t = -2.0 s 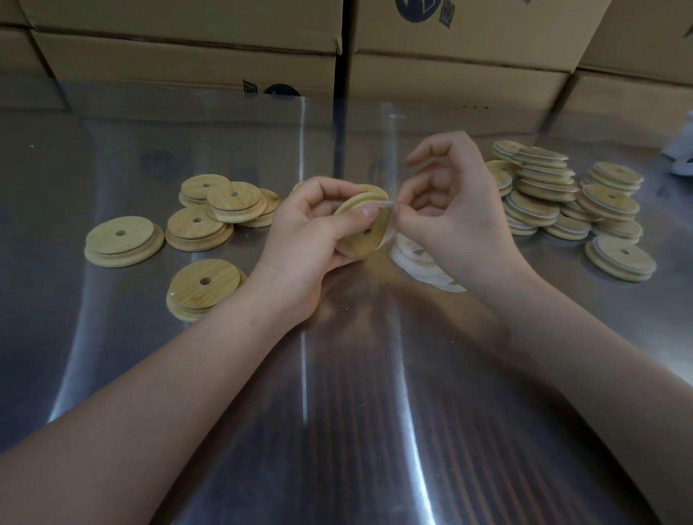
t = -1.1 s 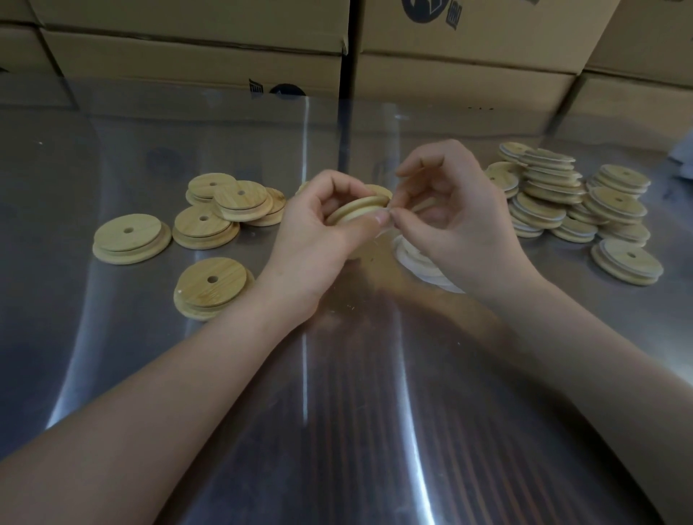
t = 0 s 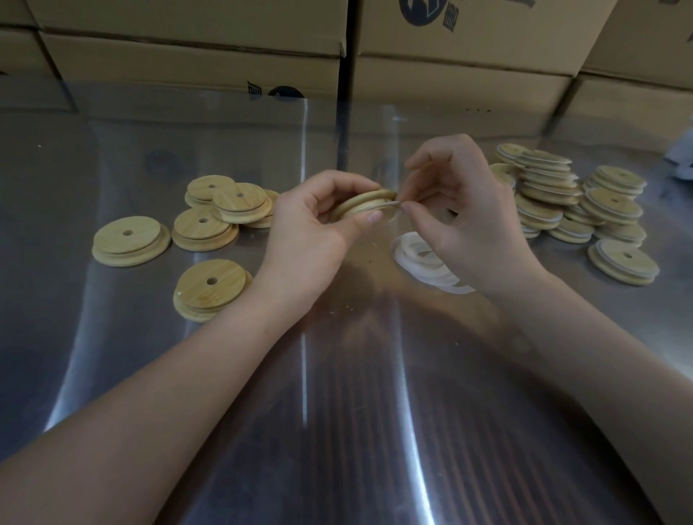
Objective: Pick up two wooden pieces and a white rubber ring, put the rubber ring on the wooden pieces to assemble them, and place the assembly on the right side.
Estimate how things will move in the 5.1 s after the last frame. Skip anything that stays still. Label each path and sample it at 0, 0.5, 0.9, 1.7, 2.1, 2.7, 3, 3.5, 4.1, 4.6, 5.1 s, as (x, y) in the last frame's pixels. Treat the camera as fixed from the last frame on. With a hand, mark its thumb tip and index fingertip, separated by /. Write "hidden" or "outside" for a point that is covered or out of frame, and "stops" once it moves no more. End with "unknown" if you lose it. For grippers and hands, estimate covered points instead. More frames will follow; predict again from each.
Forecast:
round wooden lid: (364, 205) (360, 220) (366, 223) (365, 225) (367, 228) (369, 230) (365, 229) (367, 226) stops
white rubber ring: (377, 207) (381, 211) (387, 209) (385, 212) (393, 220) (397, 223) (396, 225) (397, 225) (395, 218) (389, 223) (368, 227)
left hand: (382, 216)/(379, 190) (376, 207)/(381, 196) (376, 206)/(380, 196) (372, 209)/(381, 198) (359, 200)/(377, 199) (362, 202)/(372, 201) (359, 200)/(370, 201) (356, 198)/(370, 201) (364, 201)/(374, 196) (358, 202)/(369, 200) (348, 195)/(369, 188)
right hand: (409, 204)/(413, 165) (390, 210)/(404, 167) (395, 211)/(416, 165) (393, 212)/(414, 167) (401, 211)/(411, 168) (398, 229)/(404, 182) (397, 228)/(401, 181) (399, 230)/(407, 182) (395, 230)/(413, 185) (393, 224)/(409, 187) (385, 213)/(373, 197)

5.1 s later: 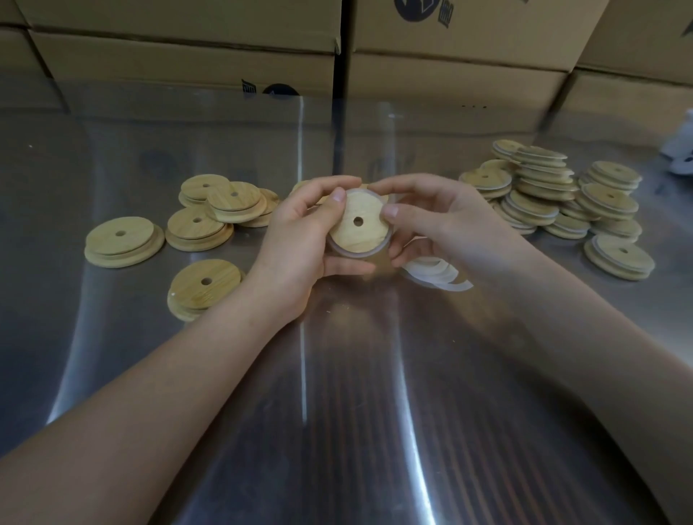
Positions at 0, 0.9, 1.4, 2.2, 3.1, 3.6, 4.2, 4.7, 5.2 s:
round wooden lid: (358, 222) (359, 214) (444, 161) (528, 165) (535, 163) stops
white rubber ring: (363, 225) (361, 217) (439, 169) (524, 171) (534, 171) stops
round wooden lid: (371, 193) (371, 193) (371, 193) (371, 193) (371, 193) (359, 201) (345, 237) (346, 238) (352, 222)
left hand: (343, 193)/(364, 186) (343, 203)/(362, 176) (347, 230)/(377, 228) (350, 240)/(383, 238) (353, 242)/(385, 241) (351, 241)/(383, 240) (338, 232)/(334, 200) (370, 243)/(329, 219) (374, 246)/(348, 200)
right hand: (380, 211)/(368, 194) (381, 216)/(371, 186) (463, 167)/(457, 148) (526, 170)/(536, 154) (422, 213)/(407, 180) (398, 237)/(383, 215) (415, 229)/(378, 211) (428, 233)/(404, 228) (413, 238)/(396, 232)

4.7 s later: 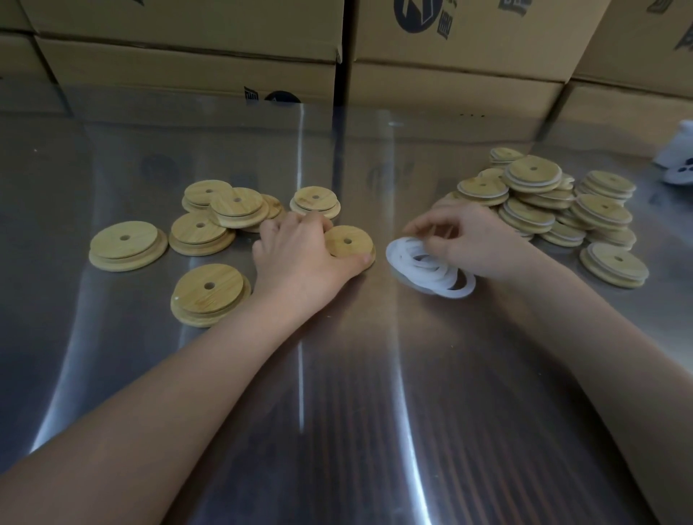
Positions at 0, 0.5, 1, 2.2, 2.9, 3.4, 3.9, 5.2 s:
round wooden lid: (349, 245) (355, 230) (351, 218) (381, 237) (381, 229) (380, 221) (380, 226) (377, 234)
white rubber ring: (417, 255) (417, 258) (423, 245) (380, 237) (383, 228) (383, 222) (382, 226) (379, 233)
left hand: (370, 249)/(330, 225) (375, 252)/(350, 207) (370, 245)/(341, 198) (386, 252)/(382, 200) (381, 232)/(391, 200) (377, 223)/(388, 179) (377, 215)/(382, 201) (372, 218)/(383, 199)
right hand: (427, 240)/(403, 235) (412, 244)/(396, 239) (416, 226)/(420, 225) (389, 213)/(396, 211) (399, 206)/(401, 205) (405, 201)/(405, 201) (401, 208)/(400, 206) (396, 209)/(389, 204)

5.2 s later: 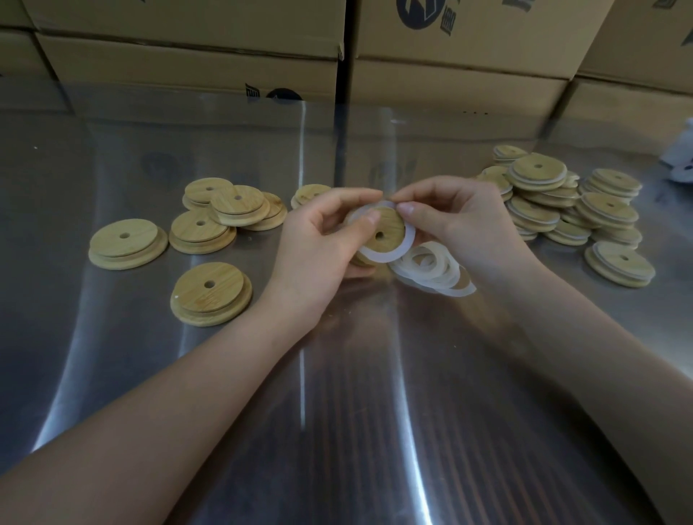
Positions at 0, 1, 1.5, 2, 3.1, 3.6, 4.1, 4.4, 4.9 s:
round wooden lid: (379, 233) (360, 222) (354, 217) (363, 214) (361, 212) (362, 221) (355, 216) (358, 220) (360, 224)
white rubber ring: (381, 232) (363, 217) (358, 219) (371, 224) (368, 214) (367, 222) (362, 218) (364, 223) (364, 226)
left hand: (374, 216)/(385, 197) (352, 217)/(359, 189) (365, 214)/(368, 197) (367, 235)/(360, 205) (378, 220)/(378, 193) (384, 236)/(383, 203) (379, 222)/(379, 202) (382, 226)/(382, 205) (379, 232)/(379, 214)
right hand: (398, 207)/(391, 202) (393, 216)/(404, 198) (390, 215)/(400, 196) (395, 213)/(401, 188) (397, 214)/(397, 215) (391, 223)/(393, 221) (385, 223)/(389, 221) (390, 228)/(393, 227) (396, 227)/(395, 227)

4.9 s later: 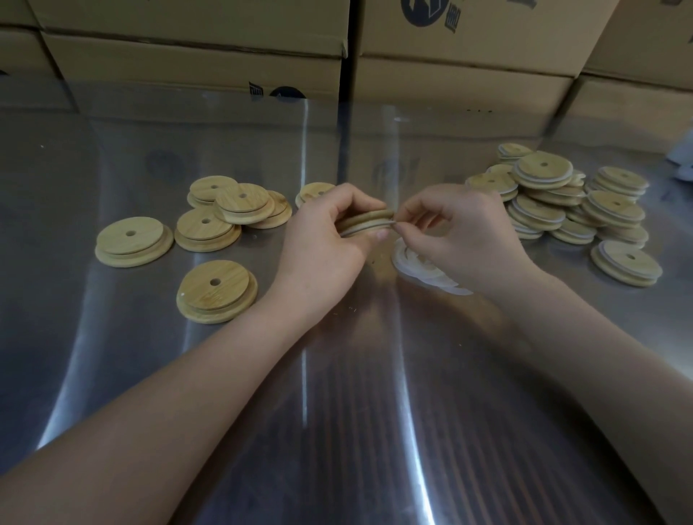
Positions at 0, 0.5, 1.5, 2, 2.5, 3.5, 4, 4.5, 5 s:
round wooden lid: (365, 222) (360, 213) (364, 220) (359, 212) (363, 212) (357, 209) (359, 210) (361, 207) (365, 213)
white rubber ring: (369, 224) (367, 216) (369, 223) (365, 213) (374, 215) (369, 207) (370, 208) (371, 207) (373, 214)
left hand: (384, 230)/(385, 212) (381, 217)/(383, 198) (385, 231)/(388, 210) (380, 217)/(385, 194) (383, 217)/(384, 193) (377, 211)/(378, 193) (383, 212)/(387, 196) (377, 213)/(385, 195) (380, 220)/(390, 207)
right hand: (401, 225)/(400, 225) (389, 224)/(393, 219) (398, 228)/(404, 230) (386, 226)/(391, 218) (396, 214)/(401, 215) (388, 221)/(396, 219) (395, 221)/(399, 218) (395, 216)/(399, 215) (392, 226)/(407, 221)

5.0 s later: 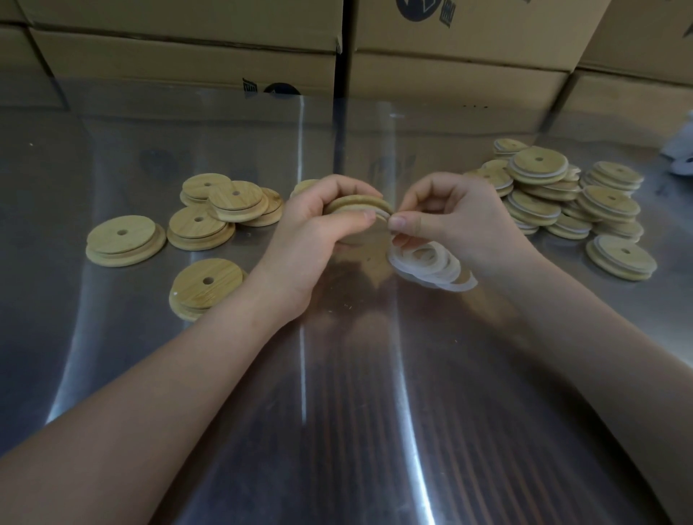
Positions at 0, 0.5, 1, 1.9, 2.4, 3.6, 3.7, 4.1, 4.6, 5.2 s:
round wooden lid: (358, 210) (356, 222) (362, 220) (540, 160) (526, 154) (517, 152) stops
white rubber ring: (367, 210) (369, 208) (376, 201) (537, 166) (525, 160) (515, 158) stops
round wooden lid: (237, 200) (237, 200) (237, 200) (237, 200) (237, 200) hidden hidden (297, 215) (327, 213) (353, 221)
round wooden lid: (199, 227) (199, 227) (199, 227) (199, 227) (199, 227) (199, 227) (199, 227) (204, 228) (232, 223) (237, 225)
round wooden lid: (267, 209) (267, 209) (267, 209) (267, 209) (267, 209) hidden hidden hidden (267, 196) (278, 197)
round wooden lid: (304, 188) (304, 188) (304, 188) (304, 188) (304, 188) (304, 188) (304, 188) (329, 191) (342, 188) (333, 187)
round wooden lid: (207, 288) (207, 288) (207, 288) (207, 288) (207, 288) (207, 288) (177, 279) (197, 279) (217, 281) (222, 281)
left hand: (374, 217)/(384, 204) (361, 192)/(376, 189) (356, 186)/(373, 189) (366, 215)/(390, 220) (369, 229)/(391, 236) (277, 214)/(257, 192) (281, 211)/(262, 190) (312, 219)/(292, 185) (342, 229)/(333, 183) (380, 250)/(354, 185)
right hand: (386, 222)/(401, 217) (381, 221)/(381, 209) (372, 218)/(380, 214) (523, 163)/(526, 162) (514, 169)/(538, 160) (432, 218)/(421, 217) (424, 223)/(416, 223) (412, 239)/(411, 237) (416, 239)/(415, 237) (415, 226)/(414, 225)

